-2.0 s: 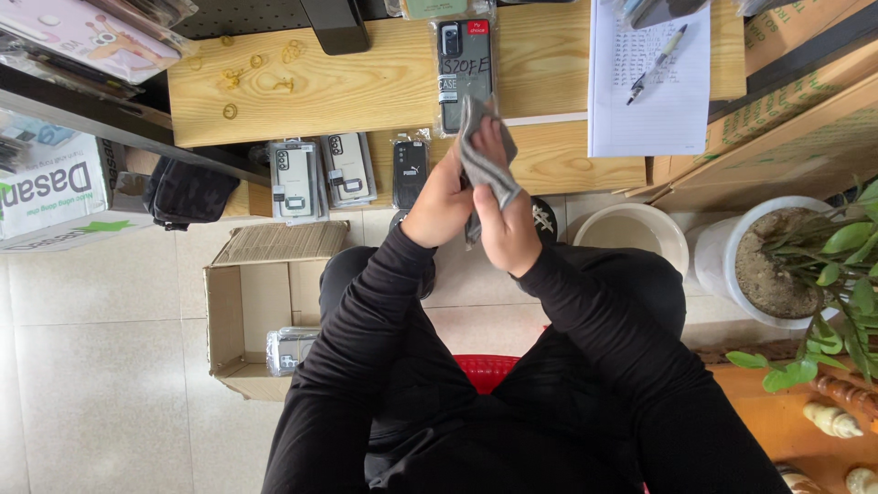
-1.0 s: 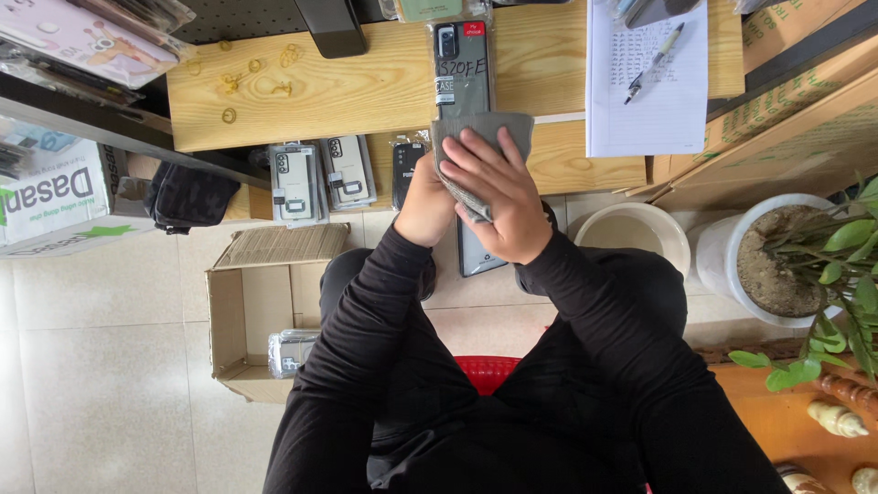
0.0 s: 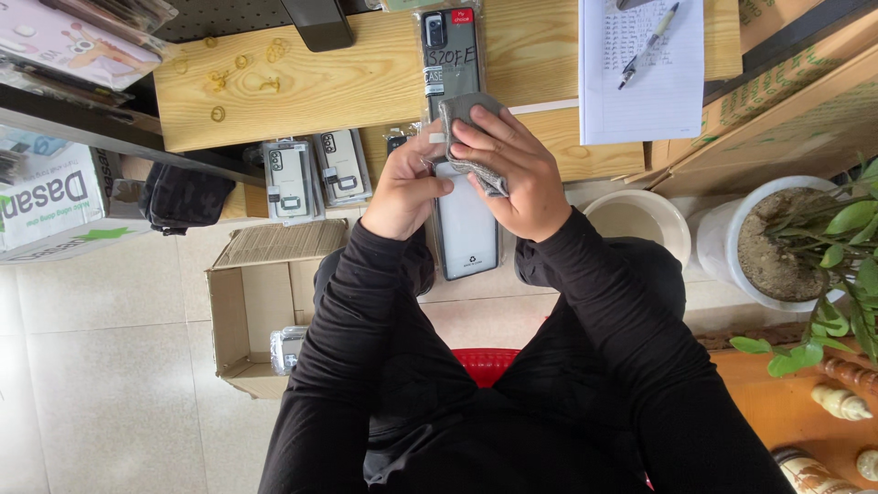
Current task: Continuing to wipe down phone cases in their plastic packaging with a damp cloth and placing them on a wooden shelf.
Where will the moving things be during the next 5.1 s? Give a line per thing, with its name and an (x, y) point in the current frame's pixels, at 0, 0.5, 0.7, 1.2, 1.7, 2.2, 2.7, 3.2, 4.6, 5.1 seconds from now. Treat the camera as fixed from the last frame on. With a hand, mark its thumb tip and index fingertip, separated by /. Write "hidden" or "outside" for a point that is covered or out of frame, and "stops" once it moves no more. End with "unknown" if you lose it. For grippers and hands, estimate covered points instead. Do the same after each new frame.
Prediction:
gray cloth: (475, 134) (508, 136) (523, 123) (508, 122) (469, 145) (476, 146) (503, 141) (510, 160) (454, 194) (472, 183)
packaged phone case marked S20FE: (465, 214) (451, 205) (441, 186) (468, 215) (461, 223) (443, 234) (415, 216) (438, 199) (335, 116) (414, 105)
left hand: (458, 193)/(457, 120) (449, 187)/(445, 105) (442, 180)/(434, 99) (474, 207)/(488, 130) (472, 173)/(465, 128) (483, 184)/(484, 143) (437, 168)/(424, 100) (444, 145)/(441, 129) (280, 98)/(322, 70) (433, 105)/(420, 87)
right hand: (467, 179)/(453, 155) (515, 137)/(499, 130) (535, 140)/(521, 108) (506, 130)/(501, 93) (443, 196)/(429, 158) (448, 194)/(433, 157) (509, 136)/(496, 112) (542, 130)/(523, 131) (444, 194)/(437, 212) (490, 142)/(487, 158)

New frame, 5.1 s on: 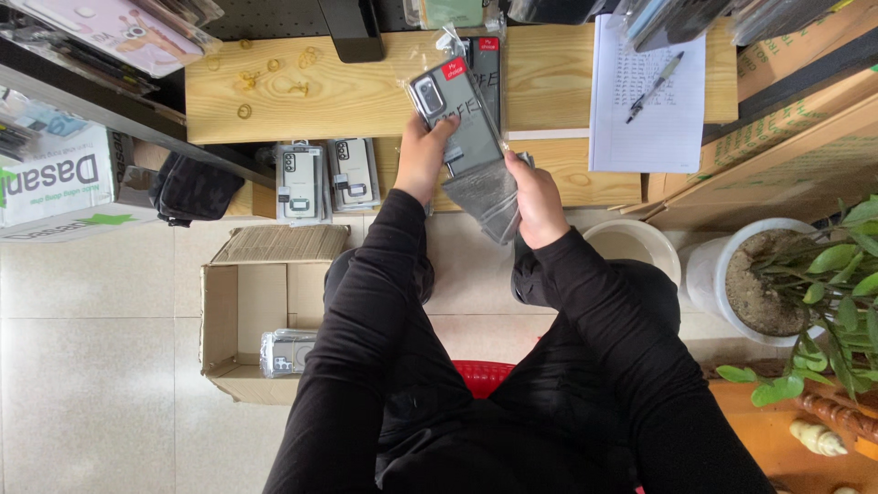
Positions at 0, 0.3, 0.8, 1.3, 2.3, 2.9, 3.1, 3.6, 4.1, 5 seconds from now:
gray cloth: (487, 198) (489, 190) (486, 175) (523, 159) (493, 152) (544, 121) (558, 110) (571, 121) (620, 91) (548, 158)
packaged phone case marked S20FE: (456, 118) (482, 100) (485, 82) (467, 63) stops
packaged black Puma phone case: (416, 177) (416, 177) (416, 177) (416, 177) (416, 177) (416, 177) (416, 177) (386, 133) (529, 233) (516, 152)
left hand: (458, 122)/(445, 105) (476, 101)/(427, 72) (471, 109)/(463, 77) (456, 95)/(442, 76) (480, 132)/(463, 125) (409, 177)/(395, 159) (413, 171)/(400, 152) (433, 175)/(388, 153) (538, 266)/(516, 244) (499, 192)/(490, 145)
right hand: (508, 160)/(503, 176) (515, 152)/(503, 158) (512, 137)/(484, 148) (556, 125)/(543, 128) (539, 144)/(541, 166) (554, 84)/(571, 108) (601, 83)/(618, 105) (620, 97)/(632, 115) (667, 84)/(649, 84) (524, 138)/(519, 136)

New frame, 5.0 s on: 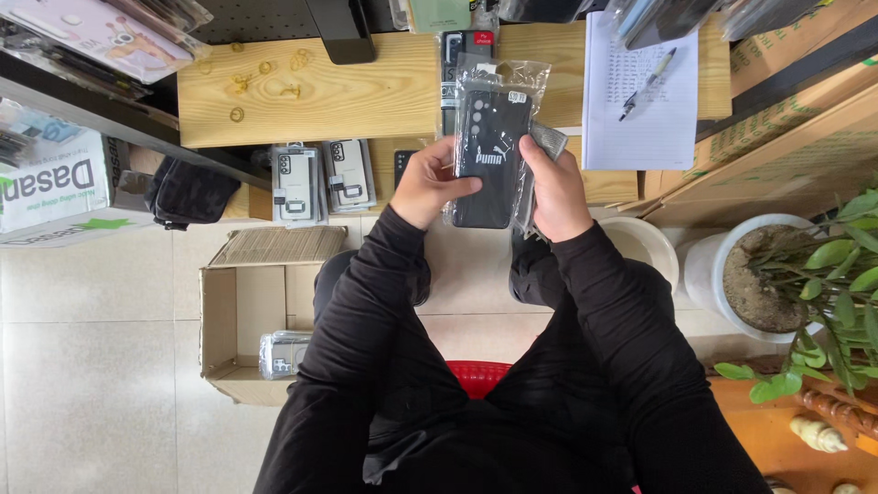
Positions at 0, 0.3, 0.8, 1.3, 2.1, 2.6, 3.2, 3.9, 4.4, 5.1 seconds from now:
gray cloth: (540, 158) (535, 169) (536, 98) (486, 134) (527, 156) (509, 139) (444, 192) (522, 185) (518, 165) (532, 150)
packaged black Puma phone case: (490, 158) (455, 131) (485, 143) (471, 133) (444, 125) (488, 157) (402, 108) (459, 124) (445, 140) (456, 141)
left hand: (492, 193)/(483, 146) (453, 154)/(449, 123) (488, 164)/(493, 129) (464, 151)/(486, 128) (451, 142)/(442, 104) (459, 163)/(495, 140) (379, 128)/(373, 89) (485, 174)/(485, 166) (482, 172)/(480, 156) (492, 181)/(490, 158)
right hand: (516, 139)/(512, 136) (565, 141)/(537, 142) (523, 155)/(523, 94) (460, 199)/(457, 140) (576, 150)/(533, 114) (469, 197)/(472, 132) (438, 249)/(411, 210) (557, 138)/(525, 127) (527, 168)/(515, 135) (546, 163)/(537, 121)

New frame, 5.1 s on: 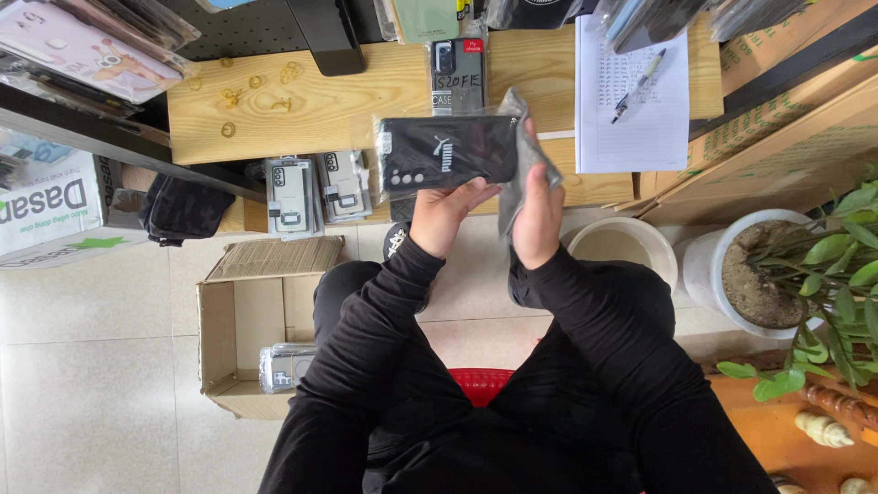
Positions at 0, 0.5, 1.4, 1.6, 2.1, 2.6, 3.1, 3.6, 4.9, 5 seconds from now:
gray cloth: (525, 158) (495, 195) (505, 192) (501, 203) (484, 213) (527, 165) (523, 180) (518, 185) (538, 152) (534, 149)
packaged black Puma phone case: (447, 152) (416, 136) (436, 154) (431, 151) (438, 159) (437, 150) (436, 144) (438, 139) (450, 152) (429, 140)
left hand: (486, 189)/(483, 166) (457, 171)/(456, 152) (469, 180)/(460, 147) (462, 174)/(448, 140) (464, 175)/(454, 146) (475, 182)/(464, 149) (464, 180)/(449, 146) (456, 167)/(443, 141) (469, 185)/(457, 153) (450, 172)/(434, 141)
right hand: (540, 170)/(529, 128) (510, 191)/(495, 153) (524, 161)/(503, 154) (505, 165)/(489, 166) (505, 173)/(478, 171) (563, 141)/(537, 143) (491, 176)/(503, 151) (490, 175)/(503, 157) (599, 136)/(571, 134) (573, 138)/(538, 131)

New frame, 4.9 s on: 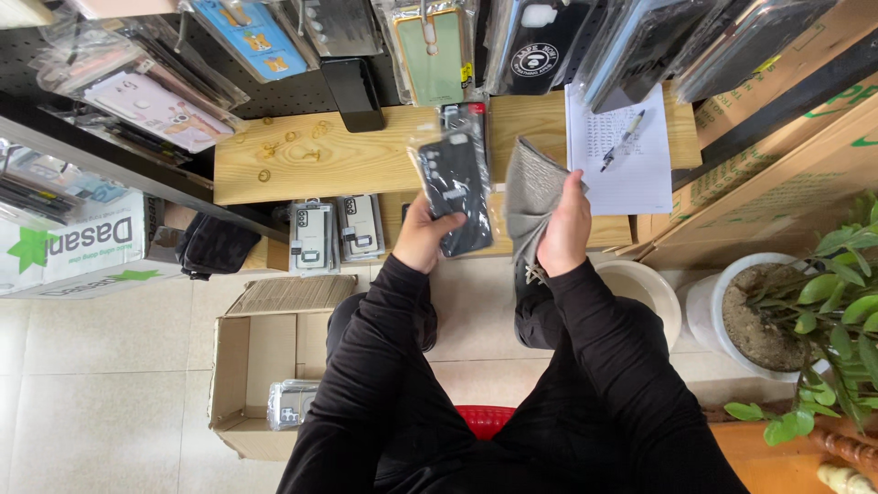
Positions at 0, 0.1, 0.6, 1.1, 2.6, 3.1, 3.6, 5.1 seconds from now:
gray cloth: (532, 195) (527, 192) (507, 204) (537, 191) (480, 205) (525, 186) (530, 188) (459, 251)
packaged black Puma phone case: (456, 193) (437, 184) (479, 207) (471, 200) (478, 190) (505, 239) (463, 201) (440, 195)
left hand: (472, 222)/(461, 195) (455, 211)/(442, 185) (487, 233)/(486, 202) (460, 207)/(465, 188) (456, 197)/(487, 203) (500, 264)/(517, 224) (453, 214)/(456, 180) (424, 199)/(420, 162)
right hand: (584, 181)/(561, 180) (559, 181)/(531, 177) (516, 212)/(509, 172) (586, 176)/(563, 182) (449, 252)/(456, 198) (519, 194)/(518, 159) (539, 183)/(527, 159) (460, 271)/(446, 229)

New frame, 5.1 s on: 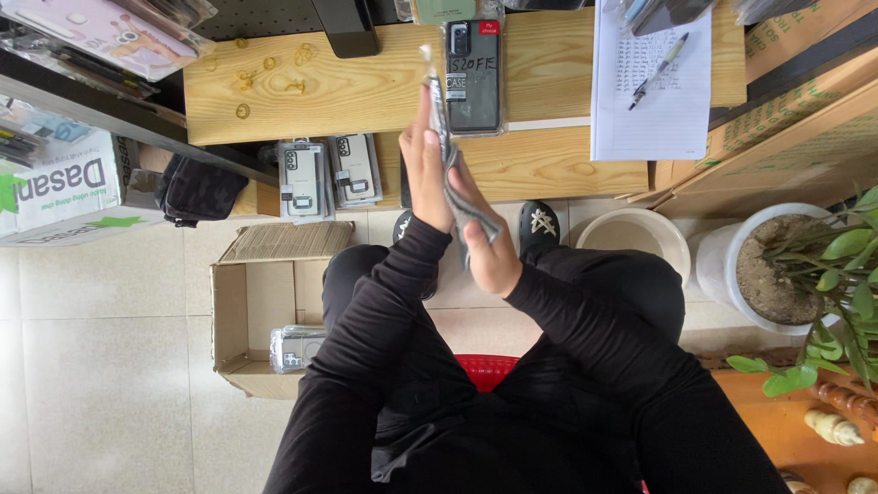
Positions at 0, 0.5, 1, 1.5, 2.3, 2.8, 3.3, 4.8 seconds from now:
gray cloth: (466, 206) (536, 161) (445, 227) (518, 168) (450, 215) (522, 162) (560, 135) (511, 170)
packaged black Puma phone case: (444, 137) (500, 170) (411, 128) (494, 171) (444, 144) (501, 192) (489, 163) (452, 110)
left hand: (426, 142)/(421, 95) (508, 174)/(493, 129) (395, 118)/(386, 88) (498, 174)/(484, 128) (410, 151)/(446, 126) (498, 179)/(528, 161) (483, 167)/(491, 131) (462, 137)/(457, 122)
right hand: (468, 230)/(451, 179) (554, 169)/(530, 110) (455, 253)/(434, 205) (538, 195)/(514, 131) (435, 267)/(416, 206) (517, 176)/(516, 116) (598, 125)/(570, 91) (540, 145)/(519, 125)

